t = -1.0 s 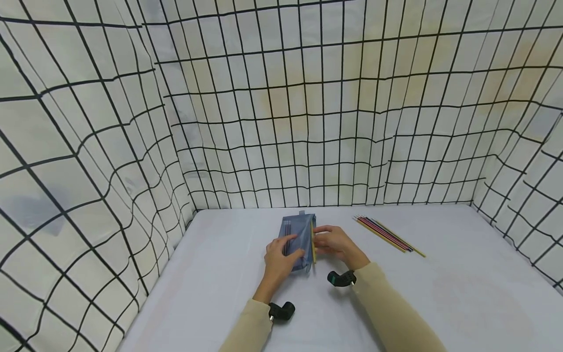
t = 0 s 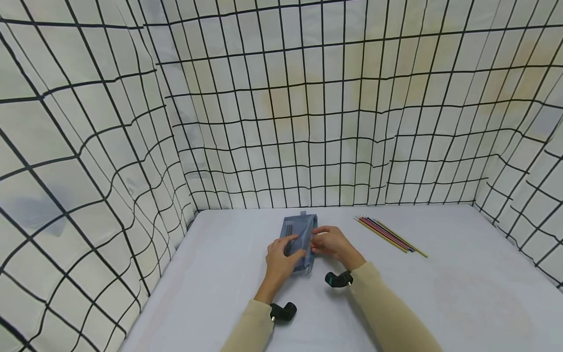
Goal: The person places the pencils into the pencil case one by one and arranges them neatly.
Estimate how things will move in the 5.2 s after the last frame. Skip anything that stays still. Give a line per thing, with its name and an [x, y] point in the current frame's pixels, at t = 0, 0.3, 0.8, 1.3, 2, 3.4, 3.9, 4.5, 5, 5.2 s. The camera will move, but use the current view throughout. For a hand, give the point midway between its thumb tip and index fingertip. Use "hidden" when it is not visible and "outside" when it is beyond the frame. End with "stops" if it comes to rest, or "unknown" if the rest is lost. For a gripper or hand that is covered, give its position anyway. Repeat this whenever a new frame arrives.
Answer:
orange-yellow pencil: [383, 236] [383, 236] [383, 236] [383, 236] [383, 236] [383, 236] [374, 235] [373, 232] [369, 229] [366, 228]
right hand: [301, 236] [309, 236] [324, 237] [337, 235] [355, 230] [365, 230] [367, 231] [364, 228] [358, 225] [355, 224]

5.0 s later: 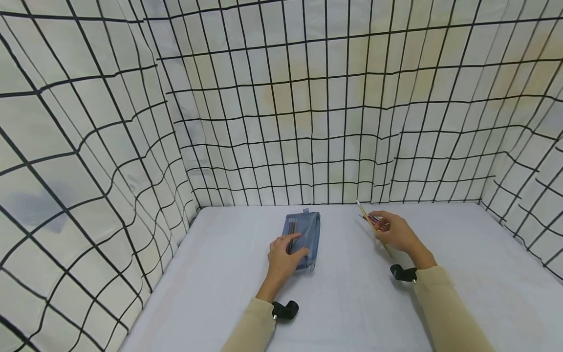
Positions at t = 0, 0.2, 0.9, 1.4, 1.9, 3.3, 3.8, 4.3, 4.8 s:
orange-yellow pencil: [376, 231] [373, 230] [365, 234] [355, 239] [342, 242] [317, 241] [315, 240] [314, 242] hidden
right hand: [361, 224] [358, 223] [351, 224] [341, 228] [330, 233] [306, 230] stops

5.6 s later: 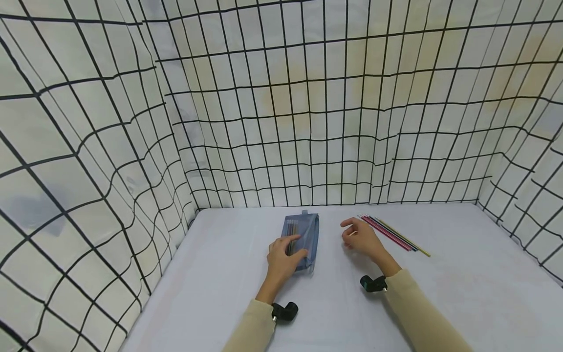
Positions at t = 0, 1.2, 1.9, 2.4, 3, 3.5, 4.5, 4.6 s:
pinkish-red pencil: [385, 235] [385, 235] [385, 235] [385, 235] [381, 236] [382, 237] [377, 234] [374, 234]
right hand: [331, 230] [355, 222] [364, 224] [368, 227] [370, 229] [369, 230] [360, 227] [358, 227]

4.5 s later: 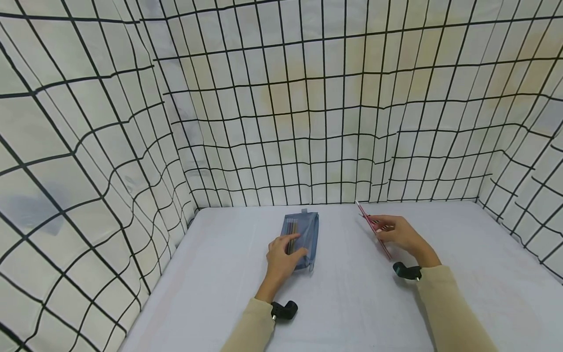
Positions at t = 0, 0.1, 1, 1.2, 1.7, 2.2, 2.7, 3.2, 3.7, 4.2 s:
pinkish-red pencil: [376, 232] [372, 232] [353, 234] [347, 235] [338, 240] [327, 242] [320, 240] [316, 239] [312, 240] [309, 246]
right hand: [360, 225] [358, 225] [340, 226] [336, 228] [325, 232] [316, 235] [310, 232] [305, 230] [303, 229] [300, 231]

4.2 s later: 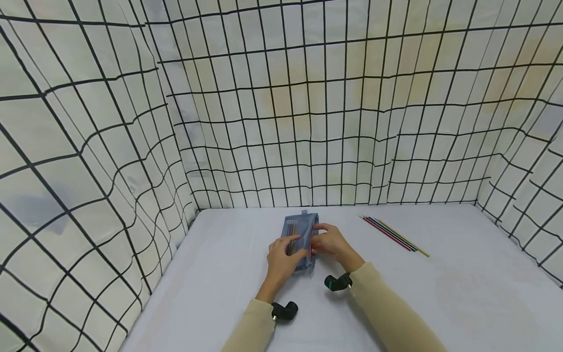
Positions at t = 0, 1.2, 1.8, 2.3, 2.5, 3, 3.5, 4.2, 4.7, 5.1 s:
red pencil: [387, 235] [387, 235] [387, 235] [387, 235] [387, 235] [387, 235] [387, 235] [375, 237] [379, 238] [380, 238]
right hand: [301, 233] [336, 225] [349, 221] [357, 220] [361, 220] [365, 222] [367, 225] [369, 228] stops

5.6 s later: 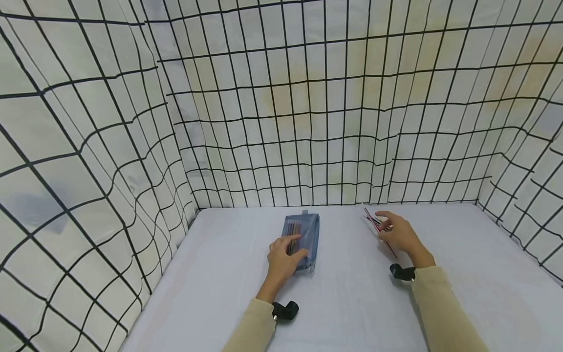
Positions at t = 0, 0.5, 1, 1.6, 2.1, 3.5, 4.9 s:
red pencil: [381, 233] [375, 232] [366, 232] [357, 232] [344, 237] [318, 242] hidden
right hand: [366, 223] [361, 220] [354, 222] [345, 223] [332, 228] [306, 230] [303, 234]

